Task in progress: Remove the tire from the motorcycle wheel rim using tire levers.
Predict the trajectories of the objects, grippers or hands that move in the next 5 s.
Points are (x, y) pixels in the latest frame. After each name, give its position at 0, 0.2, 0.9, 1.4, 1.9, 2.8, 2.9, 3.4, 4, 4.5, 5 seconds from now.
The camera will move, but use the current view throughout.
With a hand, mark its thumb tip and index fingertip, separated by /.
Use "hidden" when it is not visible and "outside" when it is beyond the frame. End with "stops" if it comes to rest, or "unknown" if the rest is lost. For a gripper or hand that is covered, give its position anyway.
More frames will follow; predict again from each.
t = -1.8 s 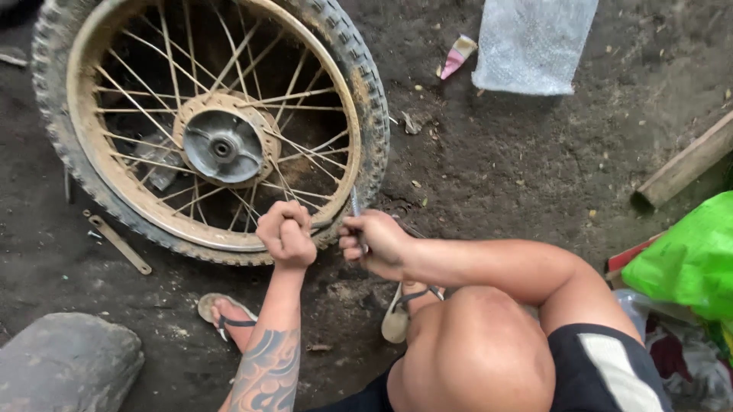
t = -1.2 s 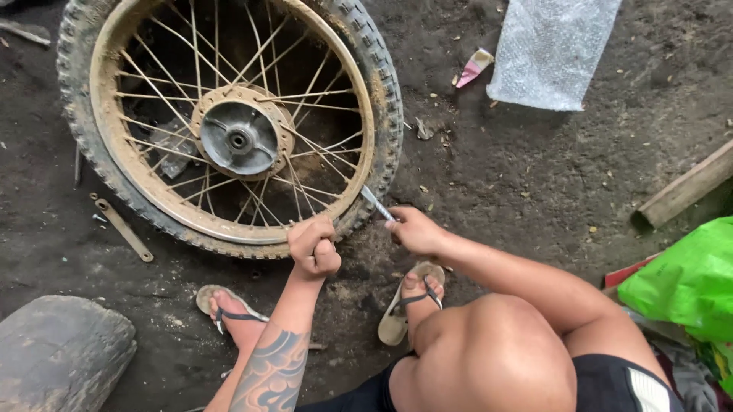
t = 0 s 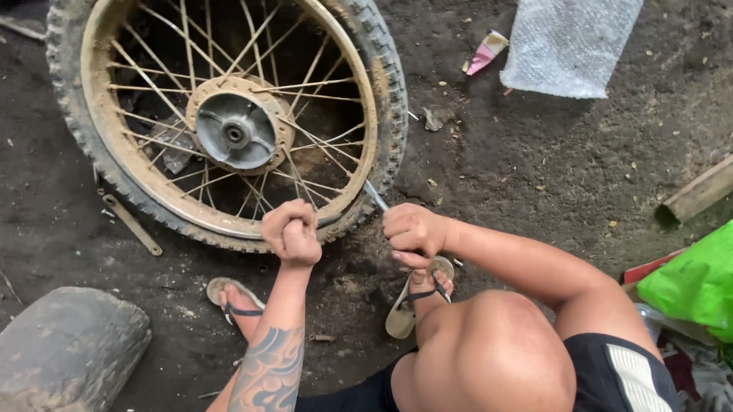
silver flat-tipped tire lever: (387, 213) (366, 229) (424, 203) (424, 220) (396, 206) (384, 202) (384, 200) (388, 212) (368, 220) (375, 224) (375, 229)
dark ribbed tire lever: (321, 222) (318, 220) hidden hidden hidden hidden hidden hidden (311, 214) (314, 207) (302, 205)
left hand: (303, 215)/(311, 230) (303, 203)/(309, 220) (317, 204)/(322, 222) (320, 208)/(328, 224) (344, 238)/(353, 247) (335, 245)/(350, 246) (335, 238)/(346, 245) (319, 219)/(327, 234) (307, 195)/(311, 213) (283, 167)/(297, 164) (254, 149)/(265, 144)
right hand: (391, 258)/(407, 252) (347, 227)/(369, 235) (434, 173)/(424, 172) (416, 234)/(409, 233) (407, 222)/(399, 199) (409, 236)/(392, 205) (407, 228)/(391, 203) (401, 259)/(408, 243) (366, 271)/(389, 263) (373, 272)/(396, 265) (379, 272)/(400, 262)

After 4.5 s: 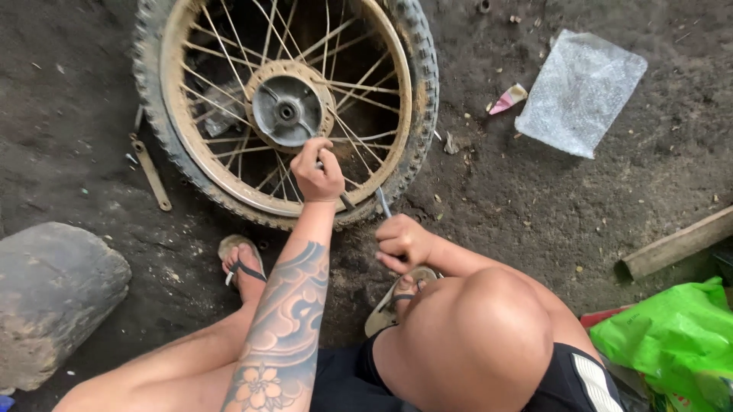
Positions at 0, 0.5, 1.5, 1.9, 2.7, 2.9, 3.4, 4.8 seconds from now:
silver flat-tipped tire lever: (388, 215) (386, 221) (391, 209) (371, 186) (363, 167) (363, 169) (368, 160) (400, 162)
dark ribbed tire lever: (339, 190) (326, 187) (330, 171) (323, 165) (330, 177) (328, 178) (323, 180) (317, 169)
left hand: (321, 149)/(334, 149) (297, 129)/(308, 127) (293, 103)/(254, 91) (291, 100)/(260, 86) (285, 106)/(256, 92) (285, 106)/(256, 95) (284, 100)/(257, 88) (281, 95)/(255, 87)
right hand: (379, 255)/(398, 255) (383, 257)/(401, 254) (401, 248)/(408, 246) (367, 218)/(383, 226) (319, 101)/(336, 100) (318, 96)/(330, 95) (335, 106)/(353, 109) (416, 142)/(427, 134)

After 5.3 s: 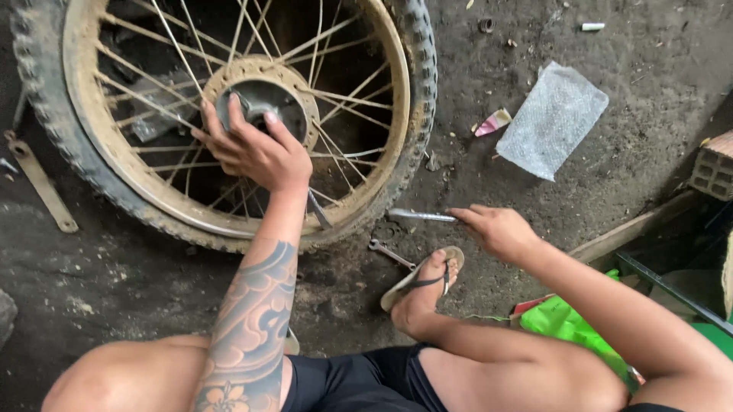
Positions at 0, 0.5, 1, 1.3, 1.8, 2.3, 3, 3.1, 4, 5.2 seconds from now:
silver flat-tipped tire lever: (435, 216) (413, 211) (403, 223) (418, 200) (420, 191) (406, 196) (427, 208) (419, 202) (411, 205) (408, 206)
left hand: (266, 114)/(232, 98) (266, 114)/(233, 98) (266, 113)/(239, 99) (264, 112)/(238, 98) (266, 113)/(246, 101) (272, 109)/(251, 105) (268, 110)/(251, 103) (268, 110)/(251, 103) (270, 110)/(251, 103) (264, 106)/(245, 99)
right hand: (459, 228)/(461, 218) (425, 223)/(423, 215) (411, 235)/(407, 218) (426, 215)/(422, 199) (430, 198)/(425, 183) (417, 200)/(429, 191) (435, 236)/(424, 232) (428, 224)/(425, 221) (419, 211)/(410, 198) (422, 210)/(408, 206)

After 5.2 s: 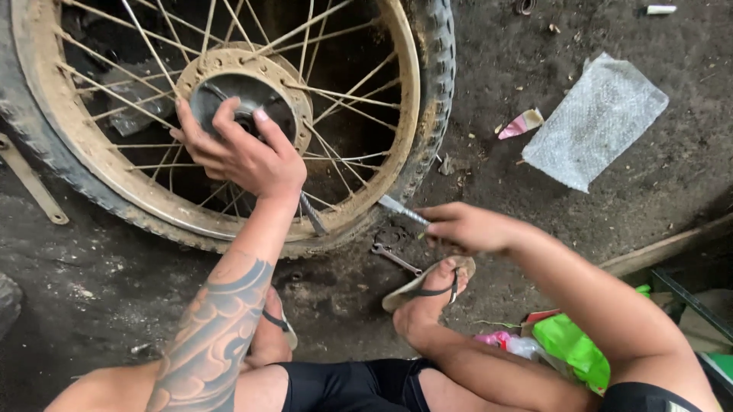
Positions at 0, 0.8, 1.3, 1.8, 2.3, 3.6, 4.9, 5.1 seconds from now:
silver flat-tipped tire lever: (417, 219) (412, 228) (410, 212) (404, 227) (404, 231) (385, 259) (451, 176) (424, 224)
right hand: (431, 226)/(417, 218) (419, 227)/(404, 227) (407, 210)/(426, 227) (403, 223)/(390, 232) (397, 223)/(392, 234) (387, 226)/(371, 231) (442, 185)/(430, 208) (425, 233)/(429, 225)

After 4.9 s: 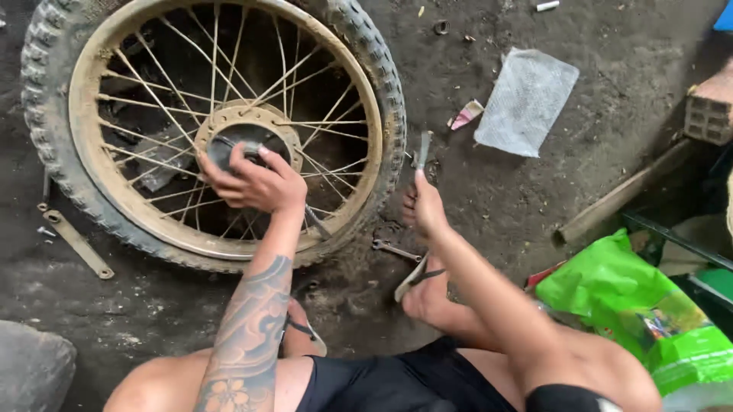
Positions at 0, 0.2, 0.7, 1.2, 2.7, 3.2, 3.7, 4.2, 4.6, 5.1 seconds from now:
spoked motorcycle wheel with tire: (234, 140) (234, 140) (234, 140) (234, 140) (238, 123) (242, 125) (244, 128) (245, 119) (243, 124) (247, 127)
silver flat-tipped tire lever: (420, 169) (410, 215) (406, 203) (401, 206) (404, 218) (381, 237) (366, 232) (378, 225) (392, 226) (379, 226)
left hand: (259, 146)/(240, 145) (258, 143)/(240, 140) (254, 154)/(243, 142) (283, 133)/(252, 110) (283, 130)/(249, 101) (286, 133)/(250, 104) (283, 136)/(250, 107) (281, 132)/(250, 102) stops
right hand: (415, 178)/(409, 199) (411, 222)/(414, 215) (409, 214)/(410, 213) (416, 219)/(401, 195) (400, 210)/(384, 203) (384, 224)/(374, 217) (376, 228)/(368, 221) (381, 221)/(369, 220) (386, 211)/(388, 216) (373, 209)/(372, 220)

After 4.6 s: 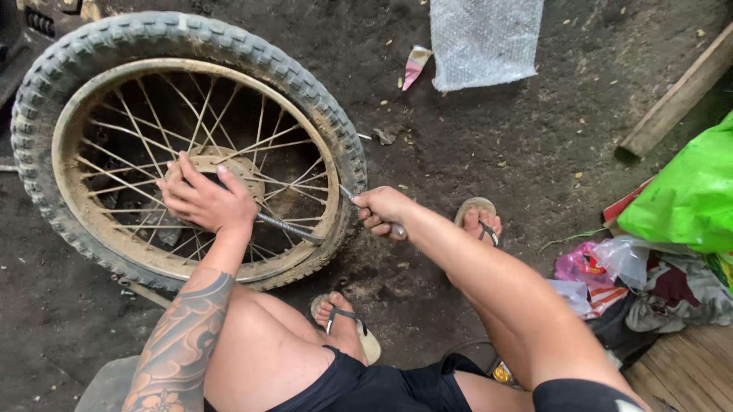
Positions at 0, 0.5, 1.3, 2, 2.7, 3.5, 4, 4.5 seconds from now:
spoked motorcycle wheel with tire: (197, 167) (201, 169) (200, 168) (193, 165) (198, 167) (203, 184) stops
silver flat-tipped tire lever: (369, 209) (368, 209) (338, 222) (306, 217) (295, 197) (325, 166) (340, 126) (388, 140)
dark ribbed tire lever: (277, 224) (277, 224) (276, 219) (260, 217) (252, 217) (288, 238) (282, 238) (291, 235)
left hand: (218, 164)/(180, 151) (221, 167)/(183, 153) (218, 167)/(181, 152) (210, 164)/(173, 148) (215, 170)/(184, 150) (223, 191)/(202, 183) (215, 193)/(203, 183) (222, 187)/(209, 185)
right hand: (357, 196)/(360, 202) (356, 195)/(360, 205) (342, 206)/(346, 207) (316, 201)/(314, 209) (293, 183)/(297, 182) (281, 113)/(267, 102) (319, 97)/(346, 82) (404, 148)/(396, 132)

